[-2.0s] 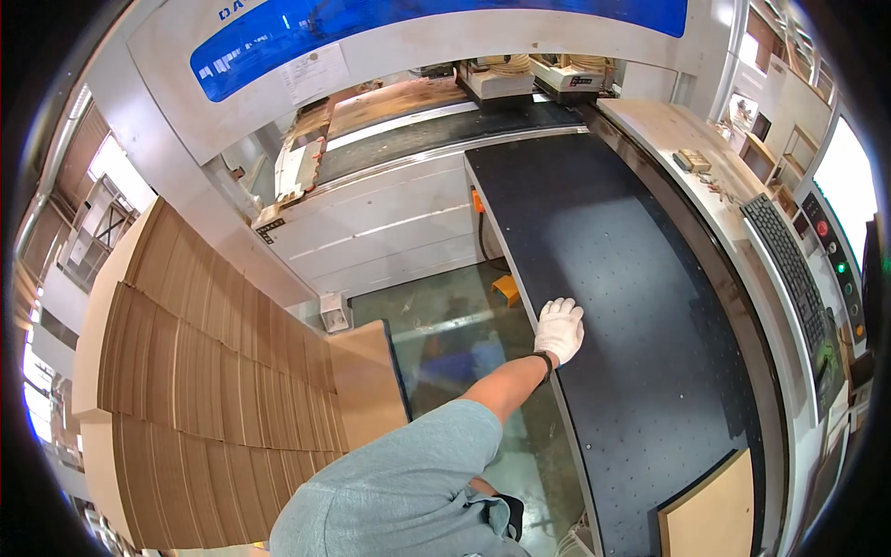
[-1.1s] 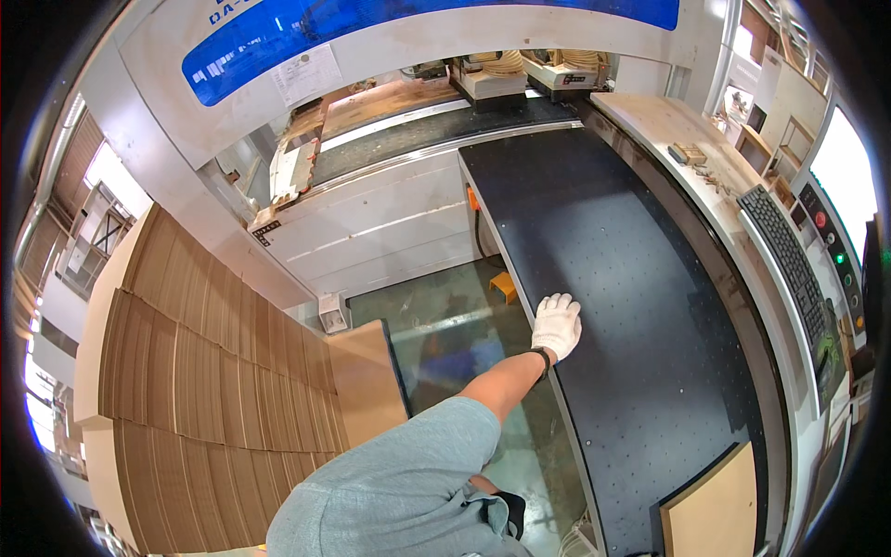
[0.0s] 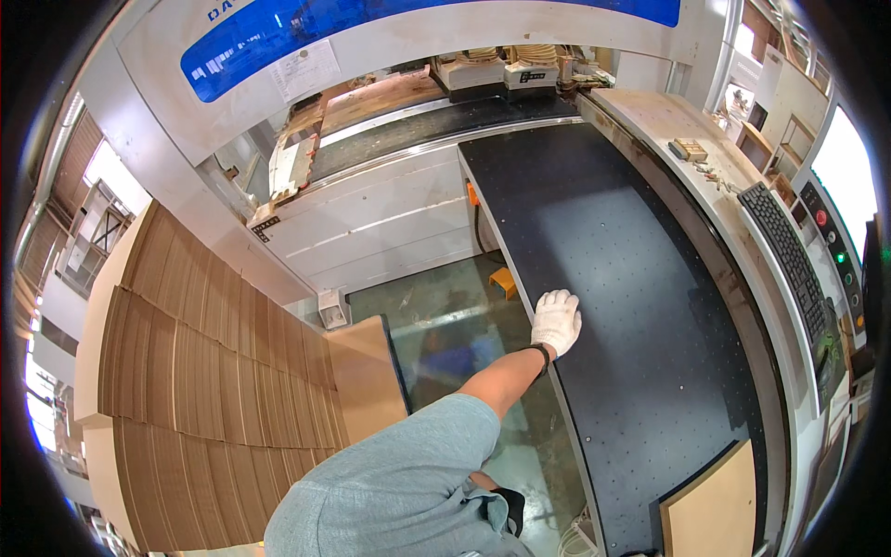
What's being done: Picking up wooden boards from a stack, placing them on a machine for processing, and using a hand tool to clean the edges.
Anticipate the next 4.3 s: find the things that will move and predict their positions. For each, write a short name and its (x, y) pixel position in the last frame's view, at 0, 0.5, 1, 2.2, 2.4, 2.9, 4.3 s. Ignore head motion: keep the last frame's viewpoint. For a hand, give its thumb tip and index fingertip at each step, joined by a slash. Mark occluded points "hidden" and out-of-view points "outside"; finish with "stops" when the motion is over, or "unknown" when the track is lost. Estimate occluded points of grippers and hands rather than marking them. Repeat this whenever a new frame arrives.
left hand: (578, 314)/(575, 306) (577, 314)/(575, 306) (576, 313)/(574, 305) (564, 310)/(564, 298) (564, 308)/(564, 296) (566, 310)/(565, 298) (538, 285)/(515, 286)

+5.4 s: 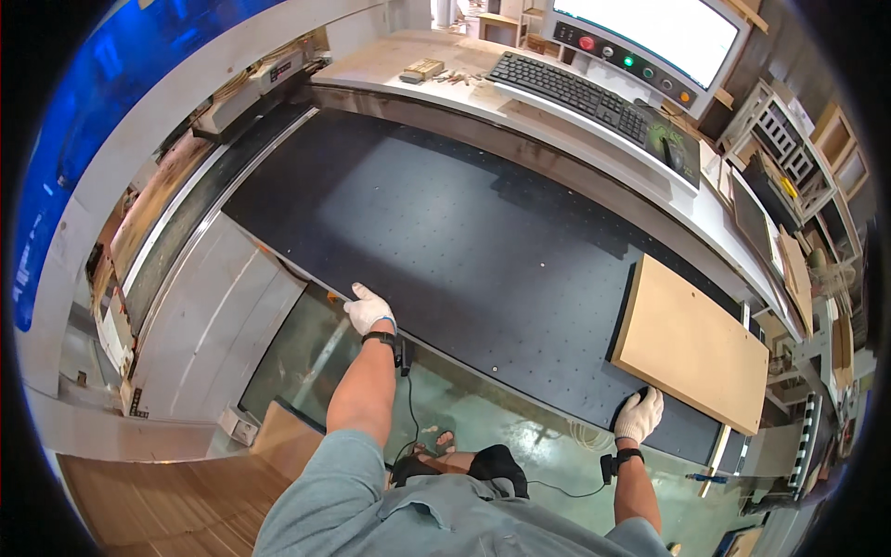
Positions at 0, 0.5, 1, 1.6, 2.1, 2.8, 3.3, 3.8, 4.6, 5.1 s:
wooden board with drilled holes: hidden hidden hidden hidden hidden hidden (382, 160) (389, 159) (389, 246) (480, 315)
left hand: (352, 282)/(353, 305) (345, 285)/(344, 307) (341, 282)/(345, 307) (348, 285)/(347, 307) (349, 284)/(350, 305) (350, 285)/(350, 306) (352, 287)/(351, 307) (347, 298)/(341, 315) (350, 321)/(367, 320) (468, 387)/(480, 378)
right hand: (637, 396)/(651, 387) (632, 396)/(646, 389) (632, 392)/(645, 386) (637, 391)/(648, 385) (637, 392)/(648, 385) (637, 393)/(648, 387) (626, 390)/(633, 382) (454, 232)/(462, 215) (410, 370)/(417, 364) (573, 391)/(564, 384)

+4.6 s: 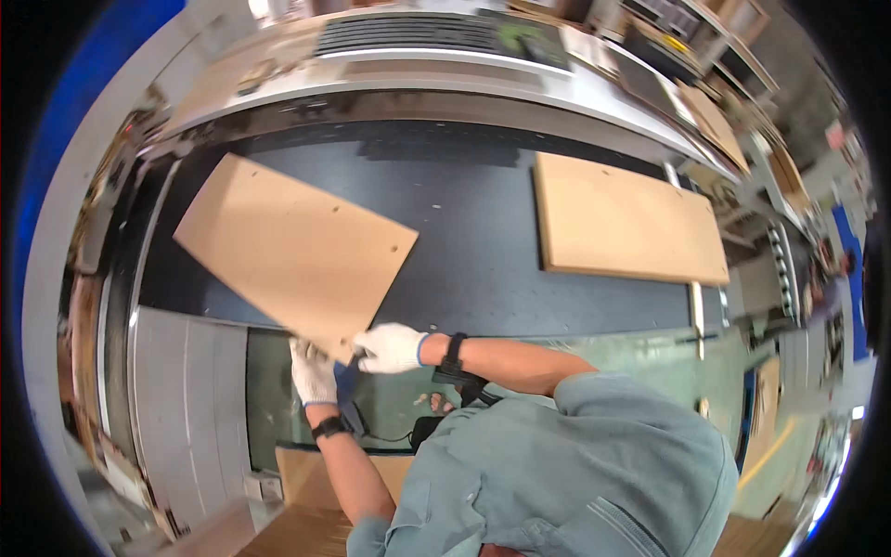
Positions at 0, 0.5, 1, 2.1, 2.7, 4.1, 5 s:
wooden board with drilled holes: (295, 253) (401, 284) (563, 228) hidden hidden hidden hidden
left hand: (292, 341)/(308, 331) (421, 355)/(429, 340) (470, 269)/(481, 268) outside unknown
right hand: (363, 362)/(368, 353) (523, 319)/(512, 313) (672, 253)/(667, 257) (369, 542)/(357, 547) unknown

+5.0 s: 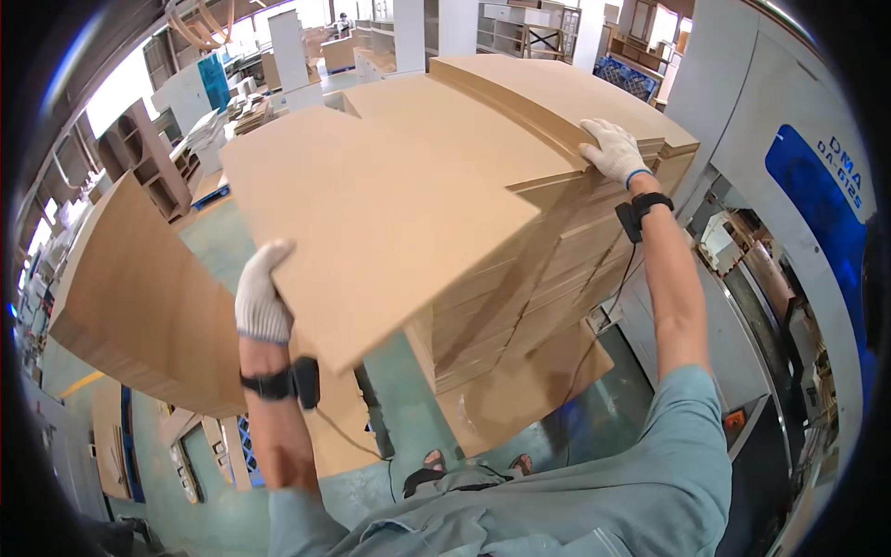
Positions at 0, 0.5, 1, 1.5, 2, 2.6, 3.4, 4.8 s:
plain wooden board: (365, 223) (351, 248) (655, 319) (744, 466) (753, 466) (763, 453) (780, 480) (777, 482)
left hand: (291, 238)/(295, 235) (322, 345)/(317, 312) (437, 284)/(463, 260) (726, 410)/(732, 400) (746, 433)/(748, 433) (736, 435)/(751, 435) (759, 465)/(771, 465) (765, 464)/(775, 465)
right hand: (577, 149)/(580, 127) (467, 320)/(460, 291) (681, 472)/(689, 433) outside (703, 539)/(699, 543) (705, 490)/(715, 503) (735, 509)/(746, 513) (740, 510)/(752, 510)

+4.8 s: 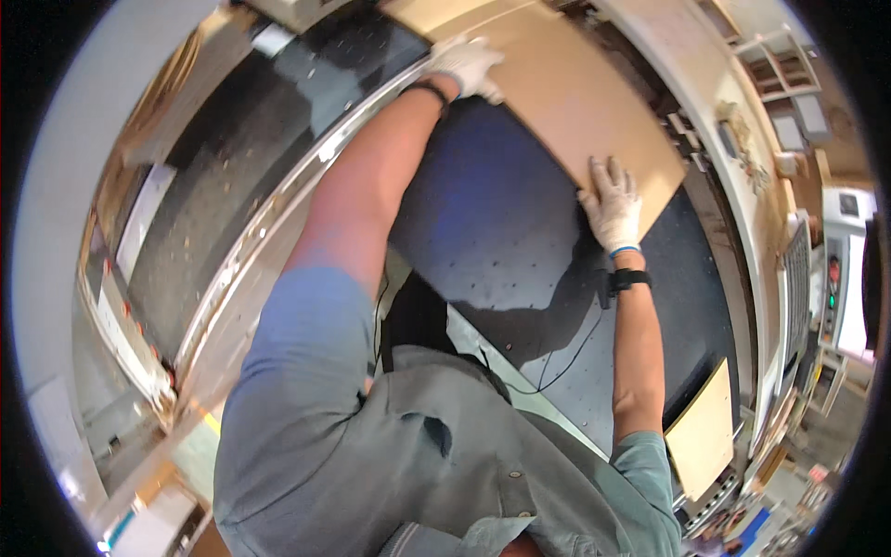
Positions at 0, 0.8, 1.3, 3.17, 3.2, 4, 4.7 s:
plain wooden board: (564, 91) (588, 95) (606, 126) hidden hidden (697, 256) (697, 256)
left hand: (495, 98)/(502, 58) (477, 98)/(487, 55) (479, 98)/(488, 60) (678, 399)/(685, 378) (678, 401)/(685, 380) (683, 421)/(686, 402) (654, 429)/(657, 422)
right hand: (587, 194)/(598, 158) (572, 196)/(586, 161) (544, 348)/(551, 331) (644, 506)/(644, 500) (645, 508)/(645, 502) (671, 524)/(674, 520) (686, 489)/(695, 486)

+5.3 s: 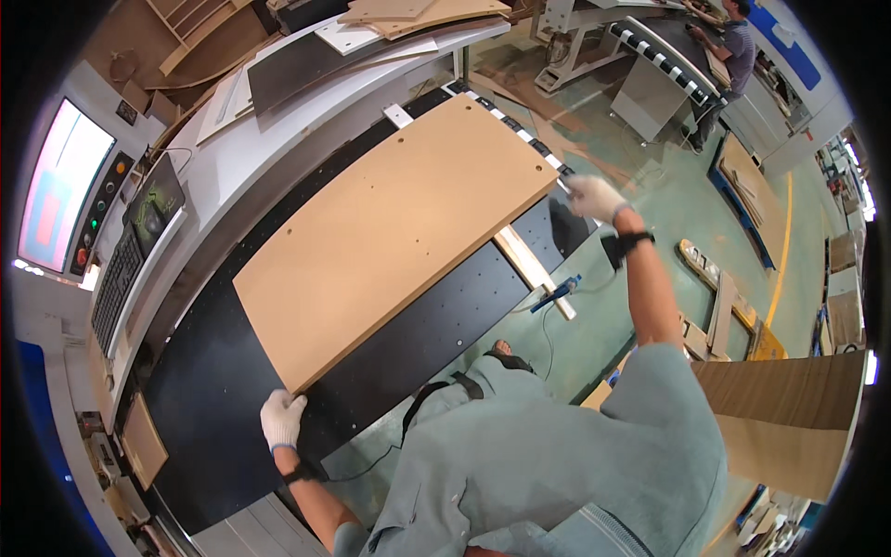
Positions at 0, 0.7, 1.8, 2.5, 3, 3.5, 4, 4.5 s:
blue air blow gun: (557, 292) (616, 234) (536, 115) (405, 118) (293, 211) (346, 217) (591, 217) (537, 296)
left hand: (300, 399)/(290, 401) (382, 307)/(362, 286) unknown
right hand: (573, 208)/(568, 197) (603, 257)/(597, 239) (550, 129)/(565, 118) (420, 131)/(440, 117) (307, 215)/(316, 197) (374, 229)/(384, 209) (597, 238)/(604, 224) (536, 310)/(535, 294)

